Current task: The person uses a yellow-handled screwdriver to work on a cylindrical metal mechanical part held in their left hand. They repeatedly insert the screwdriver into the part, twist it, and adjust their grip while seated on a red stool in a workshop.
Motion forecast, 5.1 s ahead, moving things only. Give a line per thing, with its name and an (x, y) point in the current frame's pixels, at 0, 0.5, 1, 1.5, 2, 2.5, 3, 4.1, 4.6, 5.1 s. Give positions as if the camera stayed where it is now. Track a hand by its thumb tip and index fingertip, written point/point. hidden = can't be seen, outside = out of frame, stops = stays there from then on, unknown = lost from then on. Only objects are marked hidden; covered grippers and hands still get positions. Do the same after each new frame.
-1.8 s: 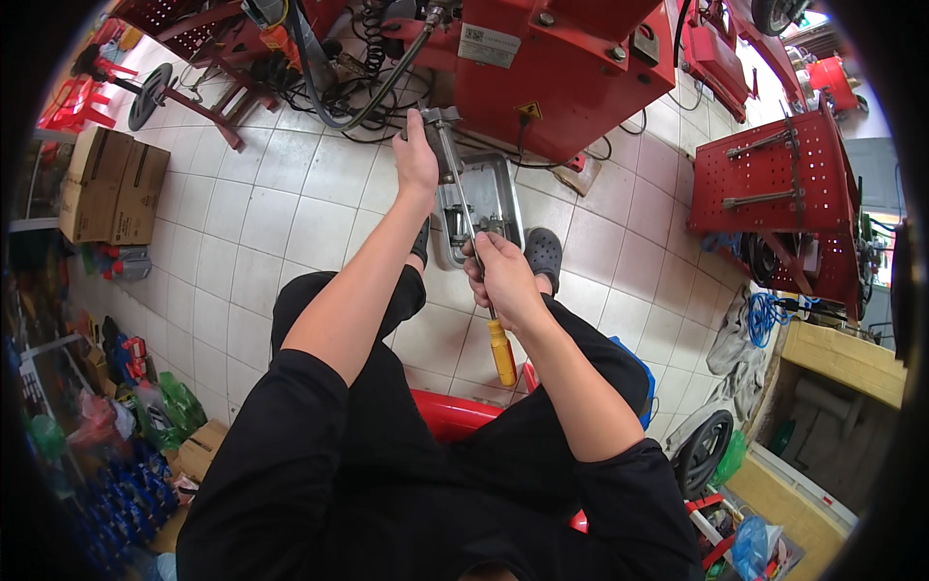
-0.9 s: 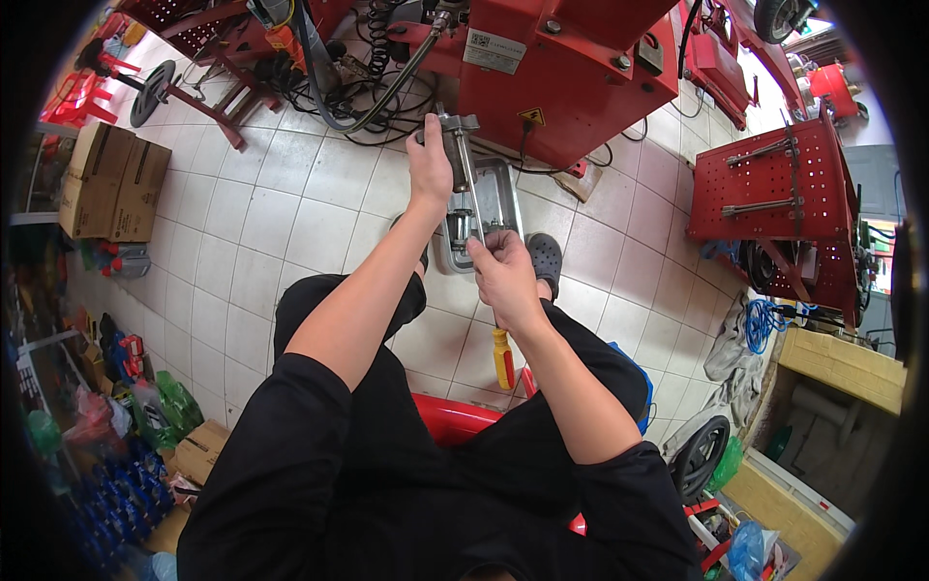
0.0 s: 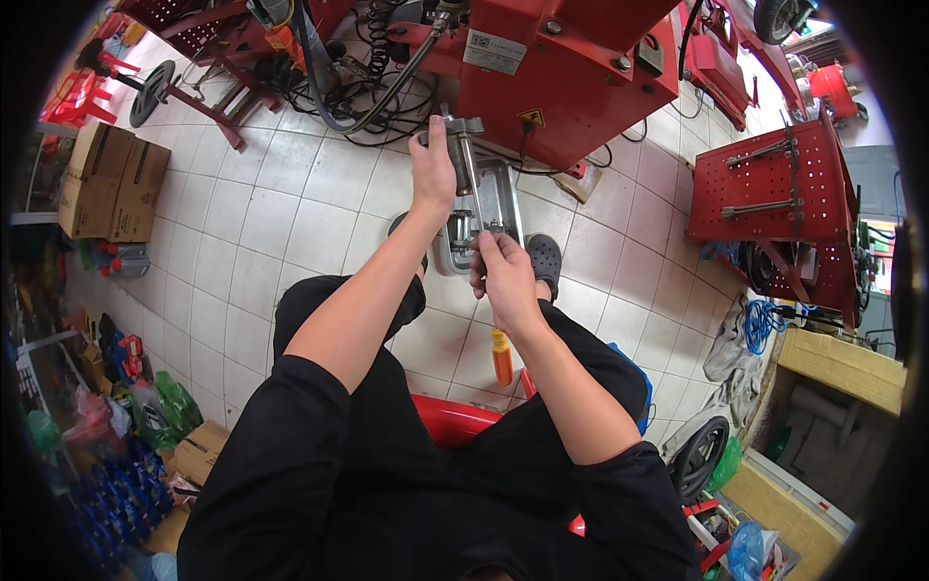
yellow-handled screwdriver: (485, 259) (487, 260) (490, 261) (490, 259) (492, 260) (494, 263) (501, 257) (494, 259) (504, 249) (512, 263)
left hand: (433, 119)/(433, 136) (438, 121)/(437, 135) (445, 122)/(445, 135) (447, 123)/(446, 135) (451, 125)/(451, 136) (458, 127)/(459, 137) (452, 126)/(456, 137) (452, 130)/(454, 135) (429, 124)/(449, 133) (423, 125)/(464, 131)
right hand: (478, 233)/(476, 243) (483, 231)/(478, 244) (487, 228)/(480, 239) (483, 228)/(478, 238) (490, 227)/(483, 236) (488, 224)/(479, 238) (488, 224)/(492, 237) (492, 217)/(480, 231) (496, 218)/(487, 229) (497, 237)/(500, 257)

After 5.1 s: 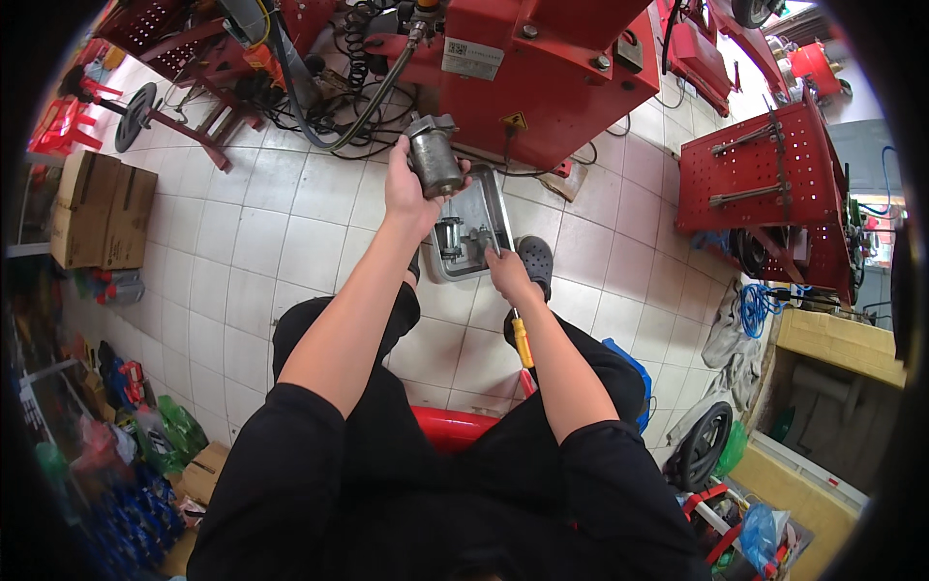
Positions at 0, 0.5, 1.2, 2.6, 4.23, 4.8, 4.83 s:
cylindrical metal motor part: (434, 155) (474, 221) (460, 171) (459, 182) (503, 228) stops
yellow-handled screwdriver: (502, 269) (493, 208) (479, 196) (502, 188) (548, 240) stops
left hand: (404, 140)/(445, 143) (488, 220)/(455, 205) (466, 151)/(445, 166) (454, 167)/(439, 163) (525, 244)/(502, 201) stops
right hand: (485, 245)/(490, 263) (477, 197)/(476, 190) (468, 188)/(470, 189) (480, 178)/(487, 176) (527, 226)/(531, 229) (525, 219)/(530, 219) (524, 218)/(529, 218)

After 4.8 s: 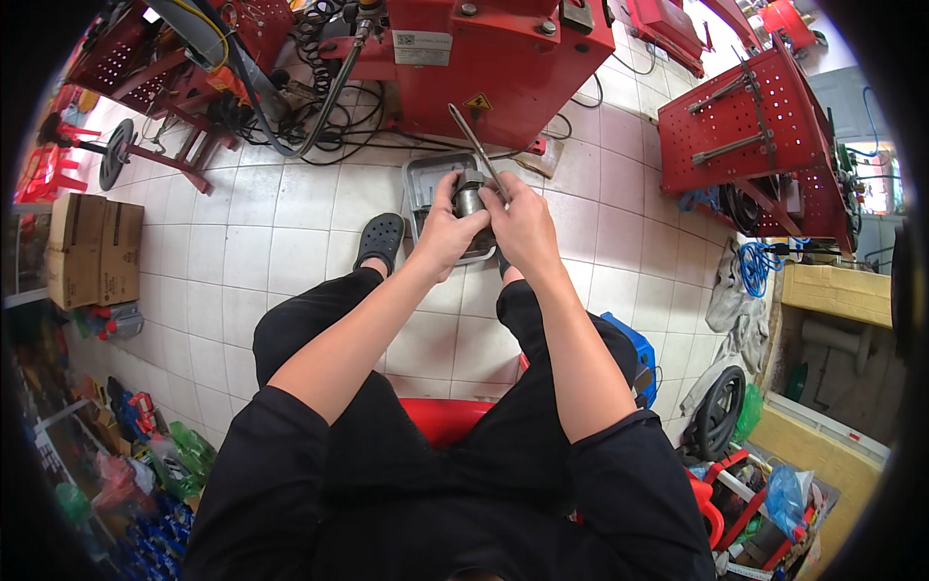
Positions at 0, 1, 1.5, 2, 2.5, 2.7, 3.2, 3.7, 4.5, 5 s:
cylindrical metal motor part: (470, 200) (461, 206) (381, 149) (399, 154) (401, 155) (402, 154) (404, 152) (408, 152) (417, 154) (419, 155)
yellow-handled screwdriver: (511, 208) (507, 202) (469, 228) (475, 229) (476, 227) (476, 229) (464, 232) (462, 237) (462, 245) (461, 249)
left hand: (489, 214)/(465, 176) (430, 175)/(466, 179) (349, 133)/(358, 125) (368, 138)/(374, 128) (371, 136)/(376, 128) (374, 136)/(376, 128) (374, 135)/(379, 126) (381, 136)/(385, 126) (390, 139)/(395, 127) (392, 140)/(398, 128)
right hand: (487, 192)/(493, 192) (488, 178)/(501, 186) (451, 212)/(456, 216) (459, 211)/(464, 214) (461, 213)/(469, 217) (460, 215)/(476, 218) (450, 219)/(458, 224) (447, 217)/(454, 226) stops

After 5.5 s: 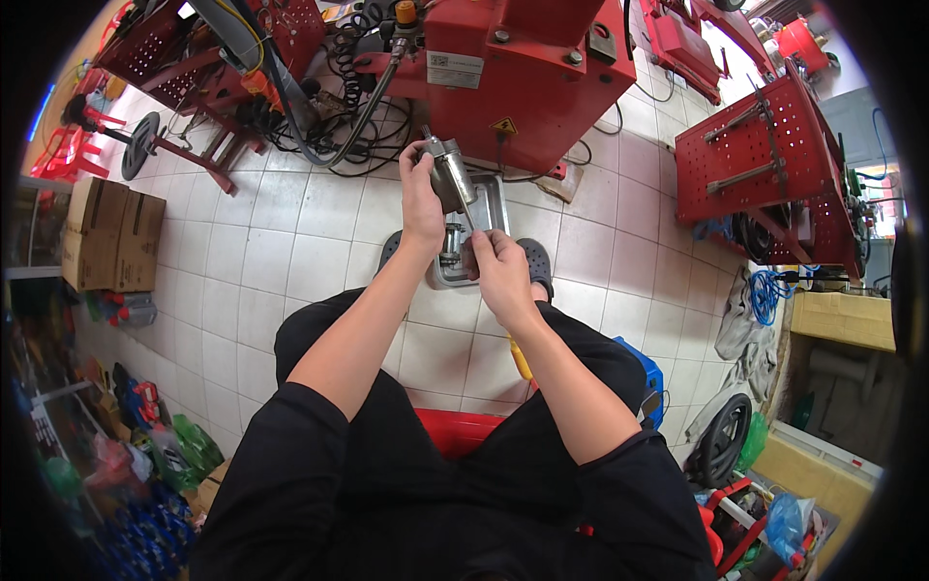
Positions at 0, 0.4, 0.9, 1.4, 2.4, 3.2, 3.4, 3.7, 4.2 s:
cylindrical metal motor part: (449, 174) (452, 174) (454, 170) (458, 168) (458, 171) (457, 172) (457, 174) (459, 174) (430, 160)
left hand: (427, 158)/(431, 145) (429, 159)/(435, 145) (465, 172)/(444, 146) (485, 177)/(446, 142) (487, 185)/(449, 144) (490, 186)/(442, 148) (488, 188)/(442, 150) (484, 185)/(442, 147) (458, 161)/(417, 141)

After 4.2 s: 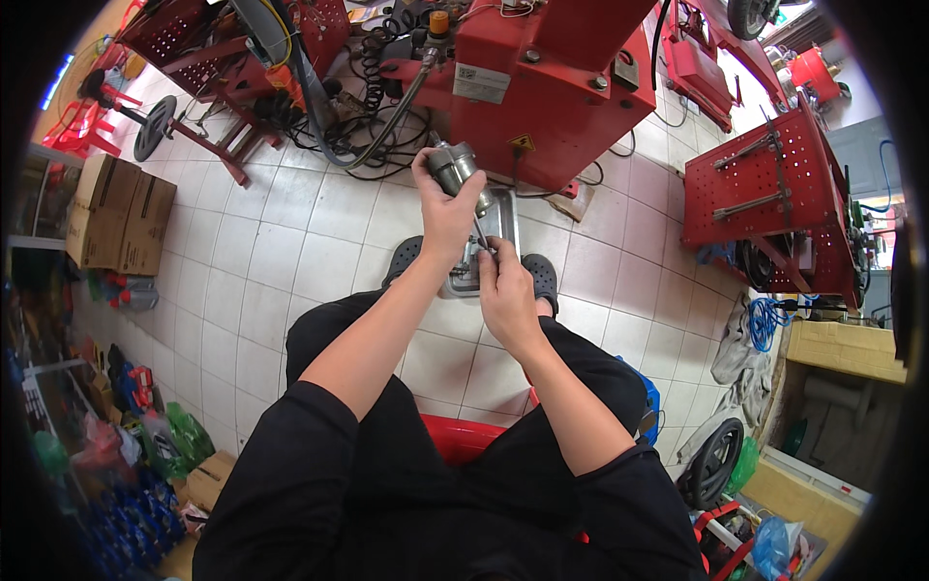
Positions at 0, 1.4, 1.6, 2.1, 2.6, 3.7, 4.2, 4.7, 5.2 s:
cylindrical metal motor part: (454, 173) (446, 177) (451, 176) (448, 193) (438, 178) (425, 157) (411, 156) (417, 159) (419, 161)
yellow-handled screwdriver: (498, 276) (549, 265) (560, 280) (521, 245) (519, 246) (511, 239) (504, 230) (511, 235) (517, 230)
left hand: (482, 176)/(443, 152) (437, 148)/(457, 150) (450, 153)/(457, 157) (429, 167)/(450, 175) (431, 156)/(446, 164) (402, 132)/(422, 140) (390, 132)/(413, 141) (394, 133)/(416, 140) (415, 136)/(417, 143)
right hand: (486, 253)/(483, 246) (553, 223)/(535, 227) (554, 232)/(543, 230) (516, 232)/(516, 235) (517, 245)/(519, 247) (508, 257)/(514, 253) (505, 247)/(511, 248) (513, 251)/(516, 247) (529, 253)/(533, 243)

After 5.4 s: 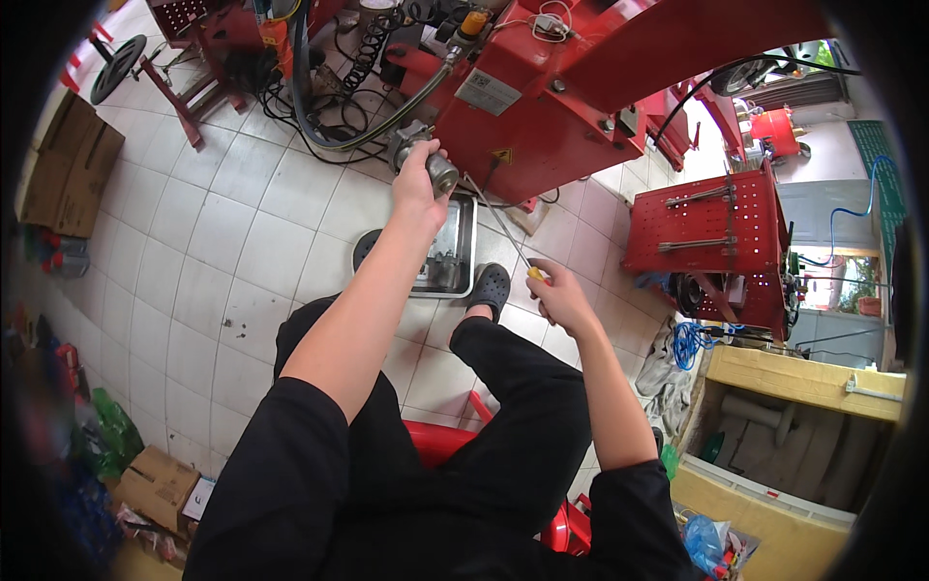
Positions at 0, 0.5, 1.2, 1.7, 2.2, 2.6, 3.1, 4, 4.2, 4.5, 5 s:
cylindrical metal motor part: (430, 163) (459, 181) (470, 182) (472, 183) (436, 153) (431, 152) (417, 149) (406, 157) (407, 160) (412, 159) (420, 160)
yellow-handled screwdriver: (509, 237) (563, 280) (557, 306) (561, 308) (530, 280) (519, 264) (505, 261) (500, 260) (509, 257) (530, 253) (500, 282)
left hand: (432, 141)/(426, 146) (460, 163)/(471, 167) (473, 166)/(478, 170) (478, 169)/(484, 178) (449, 147)/(451, 150) (441, 146)/(446, 139) (417, 138)/(426, 134) (364, 137)/(436, 151) (371, 134)/(437, 152) (373, 137)/(438, 158) (383, 139)/(449, 159)
right hand: (529, 281)/(528, 264) (592, 363)/(589, 332) (582, 389)/(583, 357) (589, 389)/(596, 354) (528, 282)/(528, 282) (519, 266)/(519, 262) (506, 263)/(505, 260) (503, 261)/(489, 273) (513, 256)/(497, 266) (533, 252)/(516, 259) (504, 275)/(502, 272)

